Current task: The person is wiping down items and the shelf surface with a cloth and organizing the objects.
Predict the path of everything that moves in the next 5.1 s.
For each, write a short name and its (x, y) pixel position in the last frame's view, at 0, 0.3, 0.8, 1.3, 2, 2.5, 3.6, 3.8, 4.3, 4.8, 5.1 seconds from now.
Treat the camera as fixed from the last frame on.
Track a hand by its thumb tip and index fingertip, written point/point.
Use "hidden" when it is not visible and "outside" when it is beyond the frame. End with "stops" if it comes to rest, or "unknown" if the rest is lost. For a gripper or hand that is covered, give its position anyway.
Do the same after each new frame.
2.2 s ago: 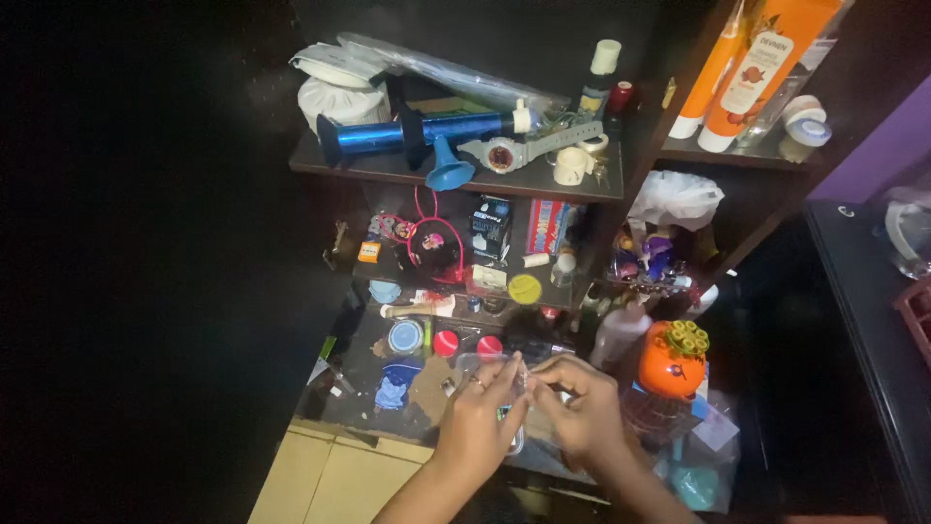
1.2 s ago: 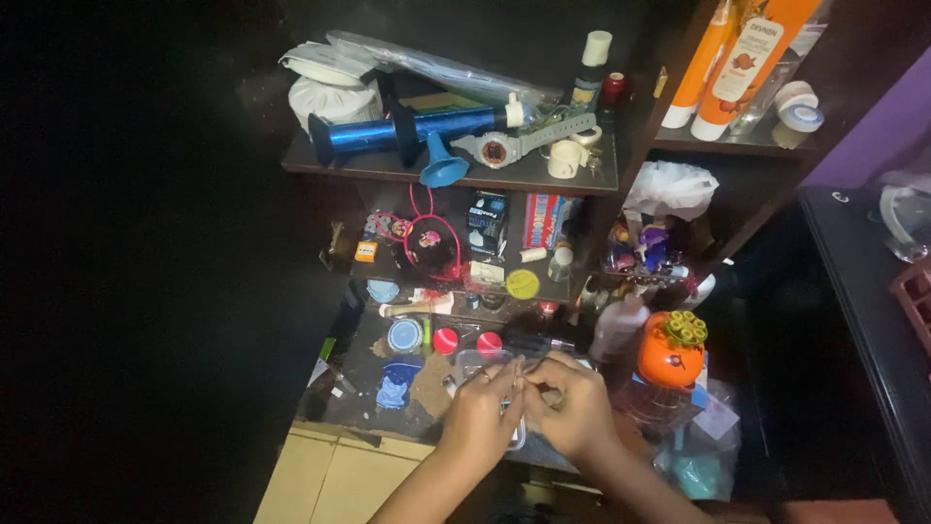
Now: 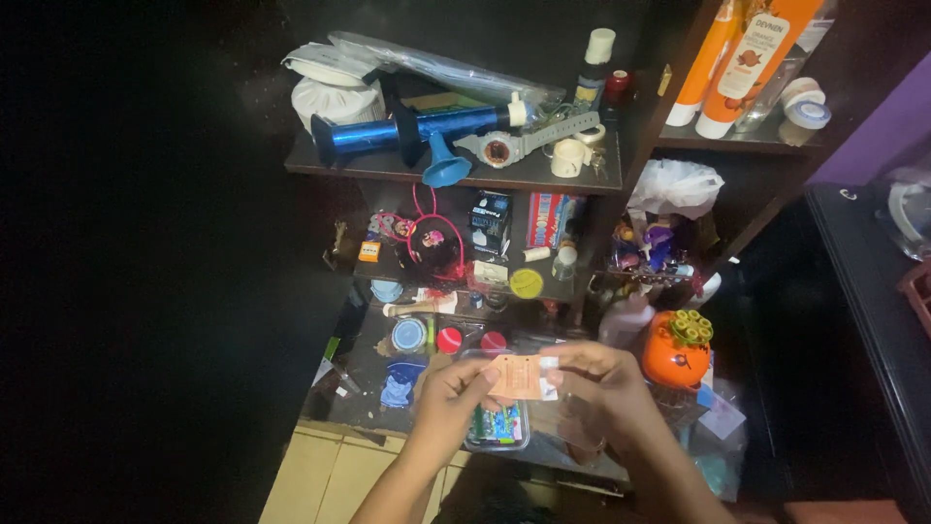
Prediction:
orange medicine strip: (522, 377) (515, 381) (512, 385) (512, 383) (503, 369) (493, 405) hidden hidden (485, 393) stops
left hand: (492, 375)/(501, 366) (483, 368)/(489, 362) (484, 359)/(493, 365) (486, 358)/(493, 358) (490, 378)/(482, 387) (451, 414)/(451, 416) (603, 369)/(609, 358) (636, 353)/(646, 335) (644, 346)/(654, 325) (638, 347)/(642, 329) (640, 347)/(645, 328)
right hand: (554, 382)/(545, 358) (549, 395)/(549, 375) (544, 410)/(548, 391) (538, 410)/(541, 389) (521, 407)/(526, 367) (506, 424)/(503, 412) (734, 332)/(736, 309) (724, 296)/(739, 256) (721, 261)/(728, 249) (726, 256)/(738, 250) (745, 269)/(755, 265)

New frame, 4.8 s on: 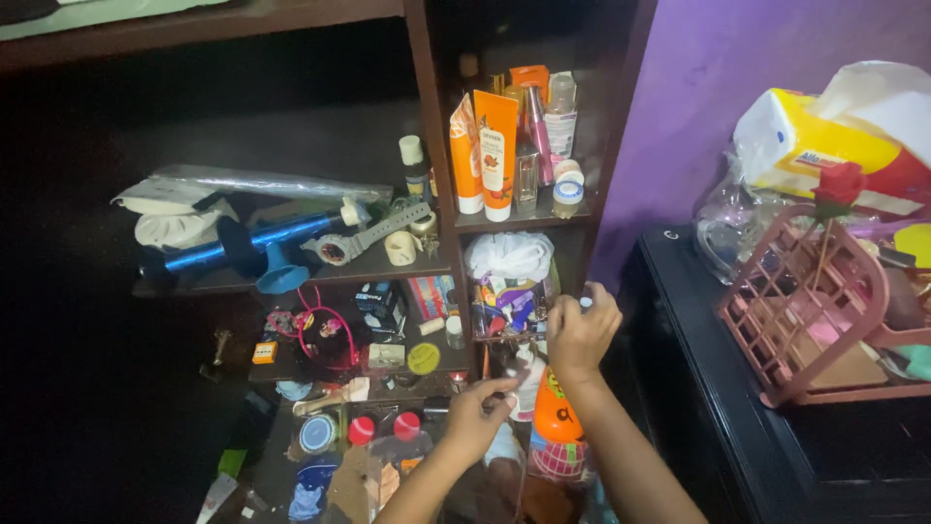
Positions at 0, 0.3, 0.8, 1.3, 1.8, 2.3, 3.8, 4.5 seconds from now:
yellow-green medicine packet: (554, 284) (562, 292) (513, 374) (403, 485) (395, 490) (395, 490) (391, 494) (381, 492)
clear plastic lid: (459, 465) (459, 465) (459, 465) (459, 465) (459, 465) (472, 474) (404, 489) (394, 490)
left hand: (509, 406)/(513, 386) (509, 406)/(514, 385) (471, 386)/(492, 377) (355, 505)/(362, 492) outside/(357, 508) (386, 497)/(393, 481) (371, 513)/(369, 504) (364, 495)/(376, 500)
right hand: (561, 305)/(565, 299) (571, 317)/(574, 313) (544, 401)/(548, 393) (419, 501)/(401, 475) (463, 497)/(467, 495) (478, 503)/(478, 487) (436, 489)/(433, 467) (427, 499)/(425, 478)

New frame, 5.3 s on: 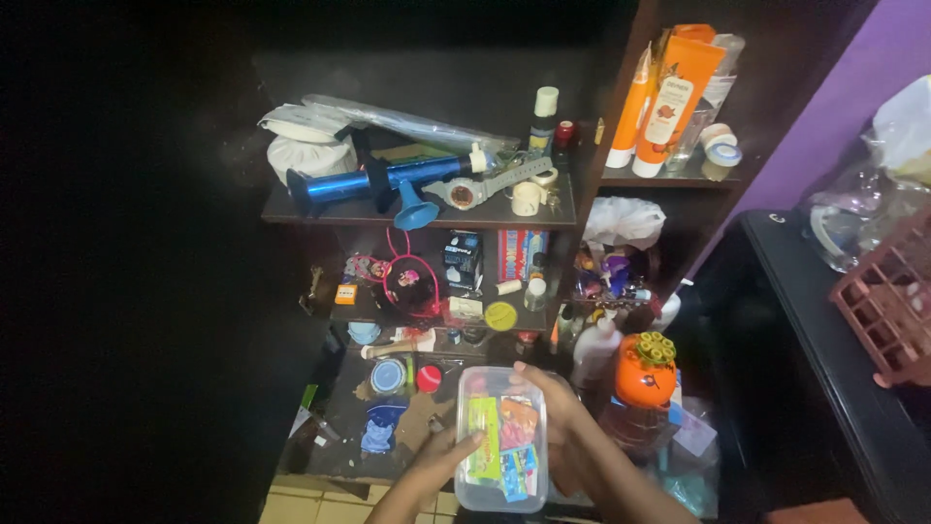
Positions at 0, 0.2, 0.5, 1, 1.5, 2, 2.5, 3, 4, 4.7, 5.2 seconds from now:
yellow-green medicine packet: (483, 437) (495, 449) (504, 465) (509, 403) (566, 360) (648, 333) (885, 144) hidden hidden hidden hidden
clear plastic container: (502, 441) (512, 451) (522, 457) (522, 399) (582, 359) (678, 332) outside hidden hidden hidden hidden
clear plastic lid: (502, 438) (512, 446) (522, 453) (522, 394) (580, 354) (668, 324) (895, 119) hidden hidden hidden hidden
left hand: (477, 439)/(482, 440) (475, 401)/(489, 405) (498, 385)/(502, 405) (462, 354)/(491, 362) (567, 393)/(577, 395) (620, 342)/(640, 354) (790, 226)/(761, 159) unknown
right hand: (525, 370)/(512, 387) (527, 380)/(522, 387) (541, 387)/(531, 398) (569, 419)/(554, 411) (661, 410)/(667, 371) (726, 407)/(741, 398) outside unknown

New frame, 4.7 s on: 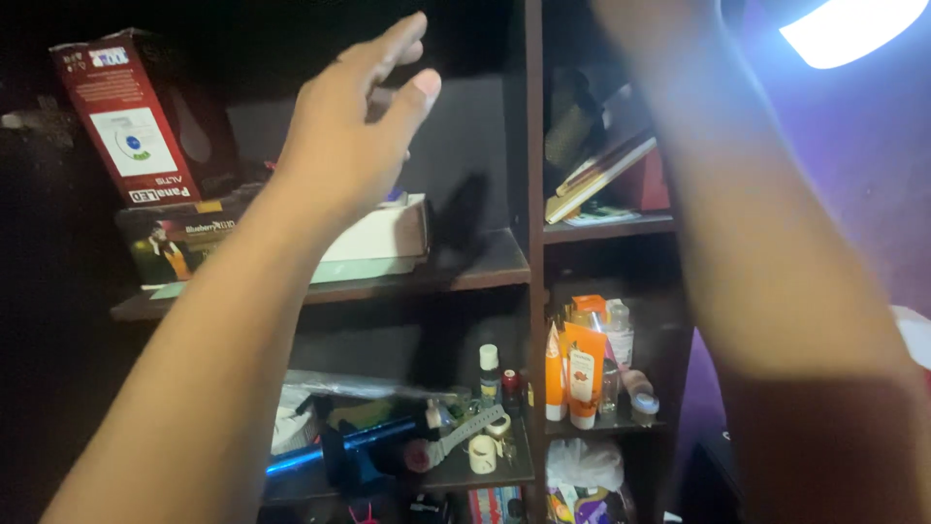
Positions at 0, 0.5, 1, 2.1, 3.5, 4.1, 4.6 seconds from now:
brown cloth: hidden hidden outside outside (466, 254) (471, 252) (472, 267)
left hand: (421, 90)/(413, 22) (543, 474)/(550, 399) outside outside (308, 265)/(299, 268) (321, 273)/(296, 239) (299, 202)/(283, 191)
right hand: (567, 26)/(597, 7) (612, 452)/(608, 428) outside outside (436, 251)/(426, 208) (456, 237)/(443, 197) (472, 270)/(461, 208)

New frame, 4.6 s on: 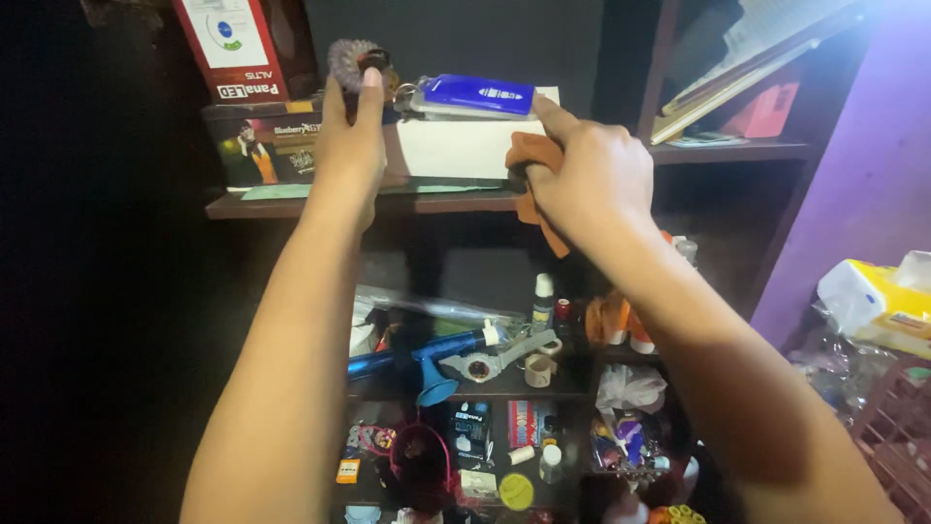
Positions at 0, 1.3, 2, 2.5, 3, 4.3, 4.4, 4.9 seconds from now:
brown cloth: (535, 175) (634, 515) outside outside outside (458, 204) (456, 146) (463, 134)
white box topped with blue card holder and keys: (463, 138) (571, 412) outside outside outside stops
red LED bulb box: (240, 51) (240, 51) (240, 51) (240, 51) (240, 51) (240, 51) (240, 51) outside
left hand: (371, 79)/(344, 73) (490, 409)/(429, 364) outside outside outside (339, 204)/(292, 162) (313, 155)/(252, 100) (273, 30)/outside
right hand: (547, 170)/(541, 102) (616, 484)/(635, 417) outside outside outside (464, 193)/(444, 151) (459, 154)/(455, 87) (473, 146)/(469, 97)

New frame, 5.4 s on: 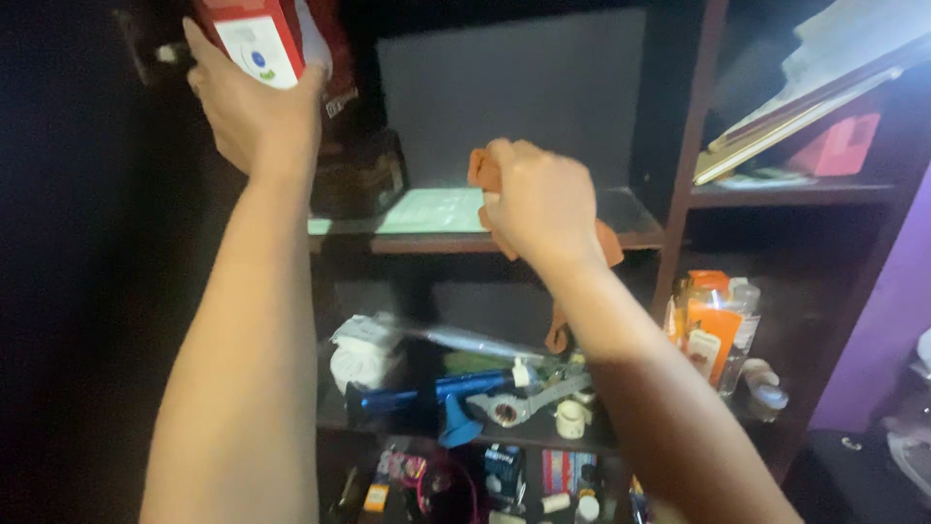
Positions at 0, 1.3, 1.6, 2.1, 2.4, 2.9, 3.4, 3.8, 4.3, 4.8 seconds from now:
brown cloth: (490, 186) outside outside outside outside outside (460, 426) (464, 208) (473, 206) (473, 217)
red LED bulb box: (269, 51) outside outside outside outside outside outside outside hidden hidden
black printed tin box: (358, 178) (358, 178) (358, 178) (358, 178) (358, 178) (358, 178) (358, 178) (358, 178) (347, 175) (384, 176)
left hand: (314, 59)/(180, 25) outside outside outside outside outside (365, 506)/(334, 463) (351, 299)/(298, 254) (314, 145)/(238, 150) (302, 140)/(318, 176)
right hand: (500, 201)/(501, 161) outside outside outside outside outside (468, 447)/(451, 384) (474, 207)/(460, 164) (478, 192)/(472, 168) (466, 203)/(472, 167)

